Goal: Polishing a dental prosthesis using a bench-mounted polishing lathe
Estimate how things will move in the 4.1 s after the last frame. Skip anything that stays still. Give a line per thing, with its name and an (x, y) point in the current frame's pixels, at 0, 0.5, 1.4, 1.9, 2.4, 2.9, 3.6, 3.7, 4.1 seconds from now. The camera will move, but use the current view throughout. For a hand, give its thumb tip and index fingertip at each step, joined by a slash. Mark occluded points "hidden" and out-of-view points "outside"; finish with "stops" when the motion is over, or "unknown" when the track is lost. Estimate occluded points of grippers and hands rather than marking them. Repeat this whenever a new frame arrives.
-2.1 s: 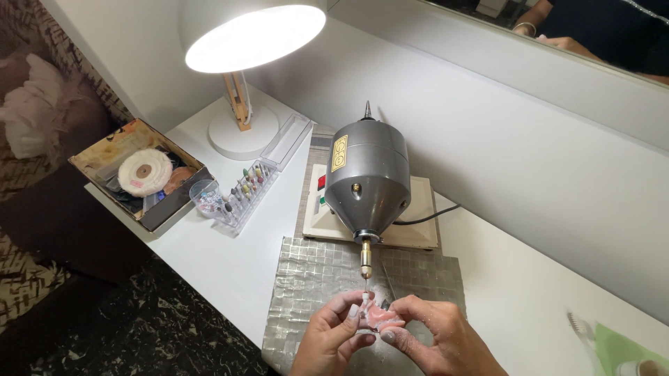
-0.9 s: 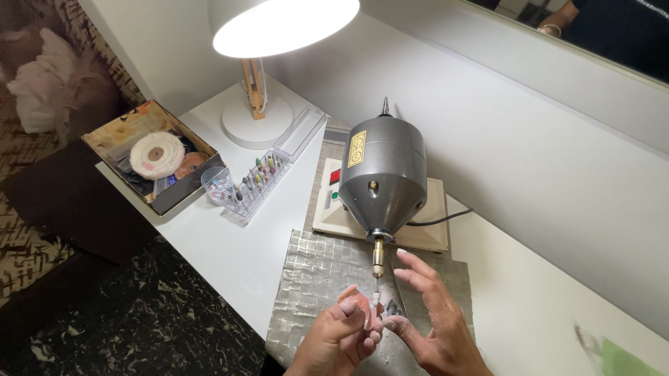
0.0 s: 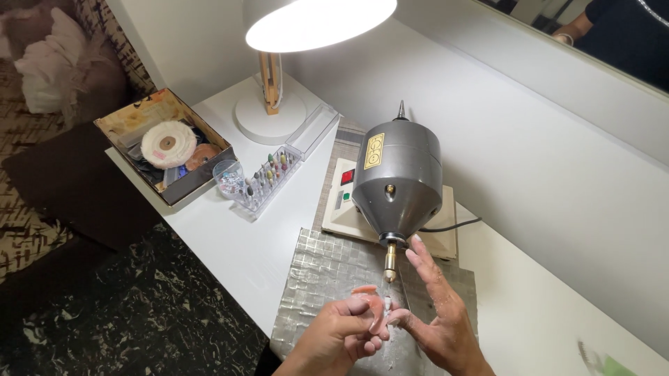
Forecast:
pink acrylic denture: (372, 307) (379, 307) (379, 301) (368, 306) (363, 305) (370, 310) (382, 328) (388, 331) (406, 319)
left hand: (380, 328)/(371, 325) (382, 306)/(383, 323) (383, 302)/(386, 318) (377, 315)/(382, 311) (374, 309)/(373, 302) (360, 331)/(375, 285) (381, 309)/(387, 311) (379, 306)/(394, 325) (385, 327)/(385, 296)
right hand: (387, 314)/(409, 252) (387, 309)/(404, 254) (392, 300)/(403, 256) (389, 306)/(405, 257) (375, 315)/(378, 307) (384, 315)/(388, 310) (399, 319)/(391, 310) (397, 320)/(393, 310) (402, 311)/(394, 302)

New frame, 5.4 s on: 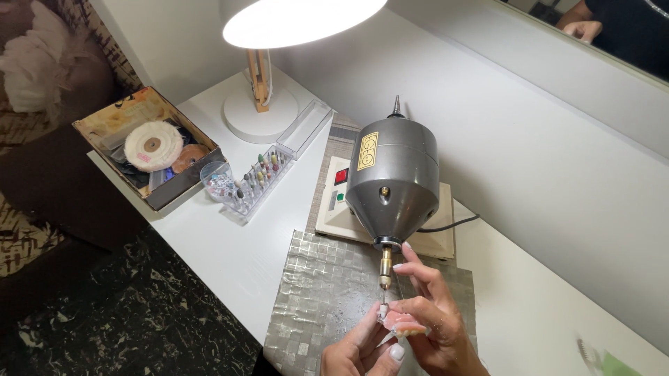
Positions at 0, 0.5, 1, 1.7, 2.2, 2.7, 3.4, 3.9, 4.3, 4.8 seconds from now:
left hand: (401, 349)/(380, 304) (400, 356)/(378, 304) (400, 355)/(378, 306) (385, 352)/(376, 305) (392, 361)/(375, 304) (385, 362)/(376, 305) (382, 364)/(373, 308) (371, 341)/(378, 309) (374, 343)/(379, 309) (374, 346)/(380, 310)

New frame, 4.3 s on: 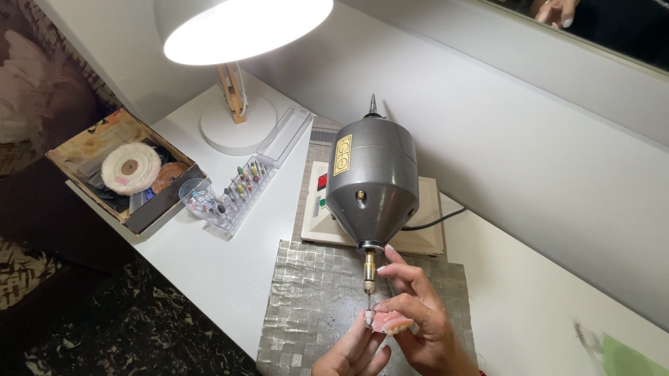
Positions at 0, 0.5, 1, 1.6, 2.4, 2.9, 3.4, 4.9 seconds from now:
left hand: (363, 350)/(369, 314) (363, 353)/(368, 316) (361, 351)/(368, 315) (363, 350)/(367, 314) (353, 357)/(371, 316) (357, 350)/(368, 312) (373, 374)/(365, 312) (362, 350)/(366, 315)

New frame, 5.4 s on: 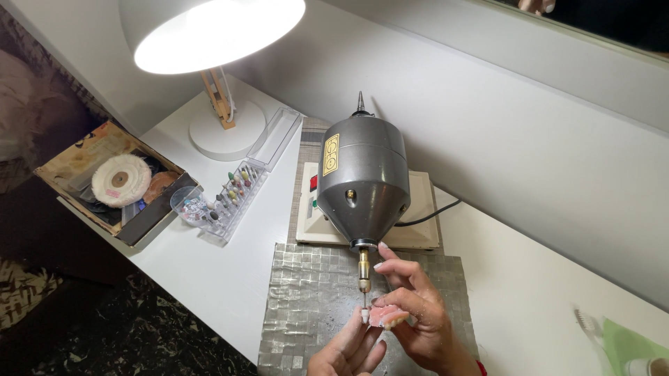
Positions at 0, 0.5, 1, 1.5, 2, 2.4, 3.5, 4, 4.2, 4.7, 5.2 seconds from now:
pink acrylic denture: (388, 315) (387, 319) (385, 324) (387, 321) (386, 314) (383, 327) (383, 320) (377, 328) (378, 328) (397, 303) (407, 310)
left hand: (376, 371)/(361, 311) (361, 349)/(364, 311) (355, 355)/(365, 316) (353, 356)/(365, 316) (354, 341)/(364, 308) (350, 356)/(364, 313) outside/(362, 305) (364, 361)/(359, 309) (364, 370)/(358, 310) (328, 270)/(310, 218) (323, 240)/(310, 188)
right hand: (387, 312)/(376, 313) (387, 314)/(375, 314) (384, 318)/(376, 316) (381, 309)/(377, 316) (381, 308)/(375, 314) (387, 326)/(372, 316) (383, 317)/(371, 314) (380, 342)/(370, 316) (381, 347)/(372, 319) (393, 309)/(396, 314) (401, 315)/(396, 317)

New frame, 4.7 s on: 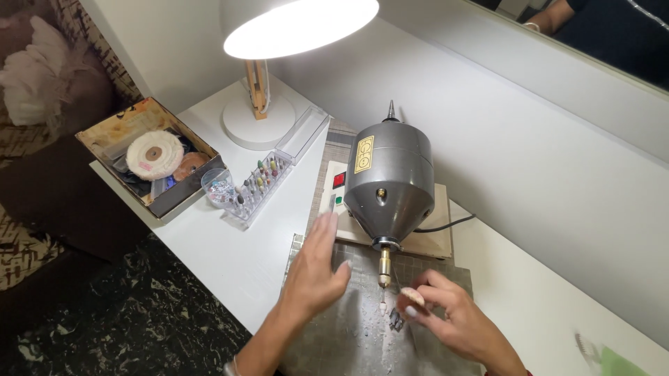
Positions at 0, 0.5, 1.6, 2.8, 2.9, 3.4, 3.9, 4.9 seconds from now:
pink acrylic denture: (410, 303) (422, 308) (383, 321) (395, 313) stops
left hand: (345, 263)/(334, 212) (340, 236)/(334, 184) (377, 324)/(382, 327) (387, 319)/(383, 333) (388, 319)/(381, 336) (389, 319)/(385, 337) (388, 321)/(389, 336) (390, 320)/(390, 330)
right hand: (406, 308)/(407, 314) (417, 312)/(411, 314) (395, 330)/(395, 328) (409, 317)/(397, 311) (412, 318)/(400, 311) (411, 316)/(405, 315) (415, 315)/(405, 315) (418, 312)/(402, 316)

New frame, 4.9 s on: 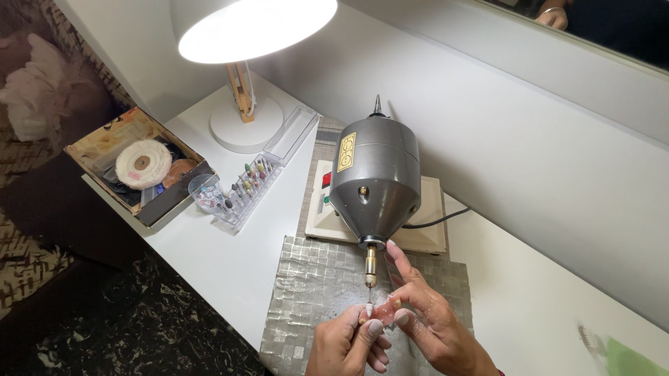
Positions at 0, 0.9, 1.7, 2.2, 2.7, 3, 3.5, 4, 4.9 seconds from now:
left hand: (377, 320)/(378, 330) (361, 318)/(368, 324) (353, 323)/(364, 321) (359, 318)/(364, 326) stops
right hand: (399, 313)/(386, 316) (383, 326)/(387, 329) (381, 331)/(384, 331) (379, 330)/(382, 330) (382, 328)/(384, 317) (383, 328)/(385, 316) (385, 330)/(384, 314) stops

